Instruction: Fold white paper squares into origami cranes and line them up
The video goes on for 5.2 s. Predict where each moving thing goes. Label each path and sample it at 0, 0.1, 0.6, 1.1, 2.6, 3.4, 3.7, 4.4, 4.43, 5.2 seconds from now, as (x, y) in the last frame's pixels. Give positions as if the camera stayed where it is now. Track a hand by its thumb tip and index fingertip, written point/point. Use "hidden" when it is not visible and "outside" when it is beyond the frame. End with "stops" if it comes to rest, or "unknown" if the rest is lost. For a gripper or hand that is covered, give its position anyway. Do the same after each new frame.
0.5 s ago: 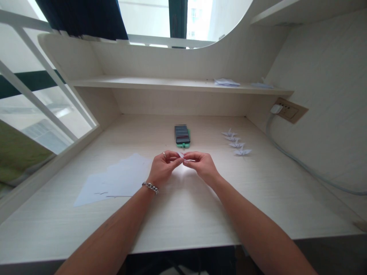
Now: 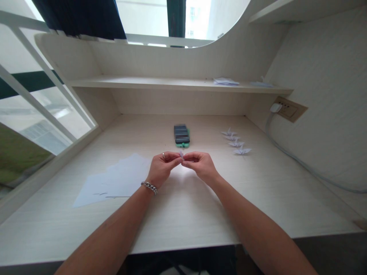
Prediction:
white origami crane: (182, 157) (182, 157) (183, 159) (184, 161) (186, 163) (183, 159) (182, 160) (183, 163) (183, 163) (182, 168)
left hand: (183, 160)/(180, 157) (183, 159)/(181, 157) (184, 158)/(182, 157) (185, 161)/(178, 155) (186, 161)/(181, 154) (183, 158)/(184, 156) (182, 158)/(180, 159) (186, 160)/(185, 164) (186, 161)/(185, 164) (186, 165)/(184, 167)
right hand: (181, 164)/(182, 158) (181, 163)/(182, 158) (182, 158)/(184, 157) (182, 158)/(183, 157) (184, 155)/(185, 158) (184, 157)/(186, 159) (184, 158)/(183, 157) (185, 159)/(184, 157) (185, 159)/(185, 157) (184, 163)/(185, 164)

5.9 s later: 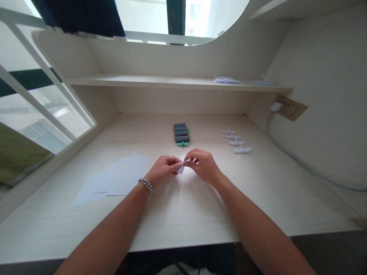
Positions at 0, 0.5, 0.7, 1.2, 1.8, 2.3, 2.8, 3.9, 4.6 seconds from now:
white origami crane: (182, 167) (182, 164) (181, 164) (181, 166) (181, 165) (181, 165) (182, 164) (182, 159) (182, 160)
left hand: (185, 164)/(184, 167) (185, 163)/(182, 166) (184, 162)/(182, 165) (185, 163)/(182, 166) (185, 162)/(182, 166) (185, 162)/(182, 166) (185, 161)/(182, 165) (185, 156)/(182, 158) (185, 156)/(183, 158)

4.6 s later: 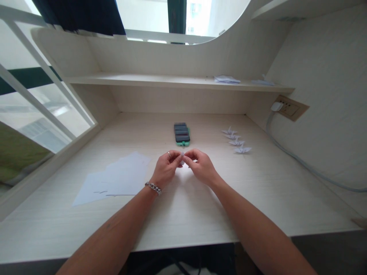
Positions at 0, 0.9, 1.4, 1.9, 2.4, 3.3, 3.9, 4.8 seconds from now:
left hand: (186, 156)/(183, 158) (185, 158)/(180, 157) (186, 158)/(181, 158) (187, 159)/(185, 163) (182, 154)/(181, 156) (184, 159)/(181, 158) (183, 157)/(178, 157) (187, 163)/(184, 170)
right hand: (183, 157)/(184, 158) (187, 153)/(186, 155) (186, 156)/(184, 154) (188, 159)/(184, 154) (189, 156)/(186, 150) (189, 158)/(185, 158) (185, 157)/(187, 161) (184, 162)/(187, 168)

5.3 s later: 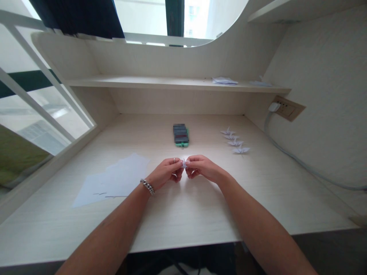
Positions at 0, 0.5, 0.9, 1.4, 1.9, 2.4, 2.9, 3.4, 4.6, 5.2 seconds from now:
white origami crane: (184, 163) (186, 157) (185, 158) (186, 158) (186, 157) (184, 155) (185, 156) (188, 153) (185, 151) (204, 147)
left hand: (186, 163)/(182, 170) (182, 155)/(182, 163) (182, 157)/(180, 165) (185, 158)/(183, 164) (183, 157)/(180, 164) (181, 155)/(178, 161) (182, 156)/(178, 163) (178, 154)/(174, 160) (182, 154)/(178, 161) (184, 159)/(183, 165)
right hand: (184, 164)/(187, 170) (189, 156)/(188, 160) (189, 157)/(189, 162) (188, 156)/(187, 162) (190, 155)/(189, 161) (191, 152)/(196, 158) (193, 147)/(193, 157) (194, 150)/(197, 155) (185, 155)/(188, 154) (207, 147)/(207, 149)

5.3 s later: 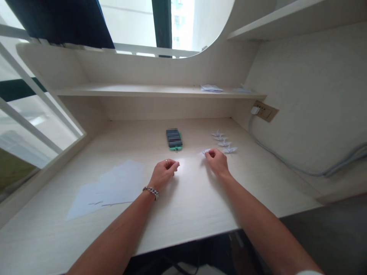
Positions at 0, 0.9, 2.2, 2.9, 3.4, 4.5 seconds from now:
white origami crane: (205, 154) (233, 156) (235, 156) stops
white paper square: (123, 186) (123, 186) (123, 186) (123, 186) (125, 188) (172, 177)
left hand: (180, 163)/(178, 168) (181, 162)/(179, 167) (181, 163)/(179, 167) (176, 170)/(179, 172) (121, 188)/(120, 178) (166, 166)/(159, 165)
right hand: (207, 153)/(207, 154) (237, 156)/(237, 158) (235, 160)/(240, 160) (188, 172)/(192, 175) (182, 171)/(187, 174) (182, 167)/(183, 170)

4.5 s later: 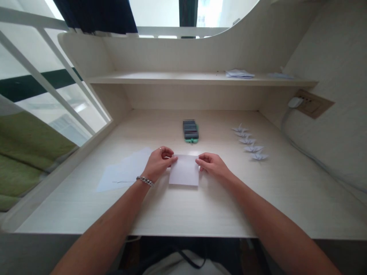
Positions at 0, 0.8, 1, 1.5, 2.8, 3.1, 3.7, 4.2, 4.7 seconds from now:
white paper square: (185, 170) (192, 166) (192, 165) (196, 169) stops
left hand: (180, 157)/(173, 155) (176, 167)/(177, 161) (175, 167)/(180, 161) (188, 176)/(193, 177) (189, 167)/(188, 168) (188, 168)/(184, 166) (188, 168)/(184, 169) stops
right hand: (196, 160)/(196, 163) (203, 157)/(203, 160) (203, 157)/(203, 159) (209, 156)/(208, 156) (207, 170)/(208, 163) (206, 171)/(210, 167) (207, 169)/(207, 171) stops

